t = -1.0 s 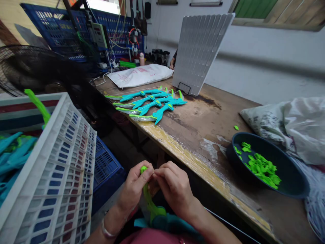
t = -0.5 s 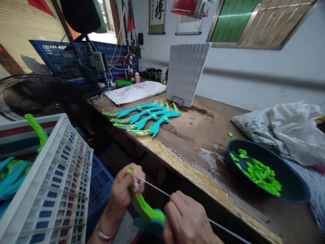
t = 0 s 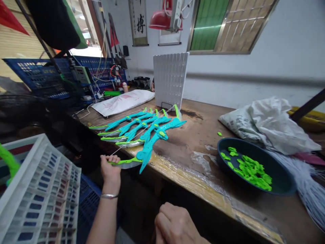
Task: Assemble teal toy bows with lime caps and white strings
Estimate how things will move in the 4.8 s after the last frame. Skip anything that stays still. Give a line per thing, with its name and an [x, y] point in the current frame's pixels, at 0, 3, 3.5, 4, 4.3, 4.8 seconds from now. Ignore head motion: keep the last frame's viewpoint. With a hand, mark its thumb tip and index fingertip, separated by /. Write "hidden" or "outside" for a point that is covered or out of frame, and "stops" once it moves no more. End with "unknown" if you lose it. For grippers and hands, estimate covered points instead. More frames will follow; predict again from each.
teal toy bow with lime tips: [155, 134] hidden hidden outside outside [160, 190]
white bow string: hidden hidden hidden outside outside [139, 175]

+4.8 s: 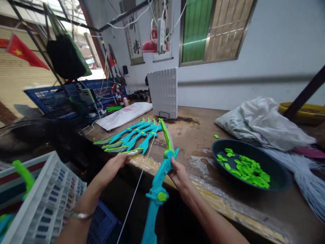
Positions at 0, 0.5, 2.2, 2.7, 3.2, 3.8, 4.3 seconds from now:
teal toy bow with lime tips: [157, 193] [173, 165] [161, 141] stops
white bow string: [139, 182] [158, 164] [149, 138] [149, 138] hidden hidden hidden
teal toy bow with lime tips: hidden hidden outside outside [162, 178] [180, 178] [171, 179]
left hand: [127, 155]/[131, 157] [151, 208]/[156, 193] outside outside [166, 191]/[163, 192] [185, 182]/[183, 187] [178, 185]/[173, 184]
right hand: [169, 156]/[168, 160] [184, 144]/[183, 145] unknown

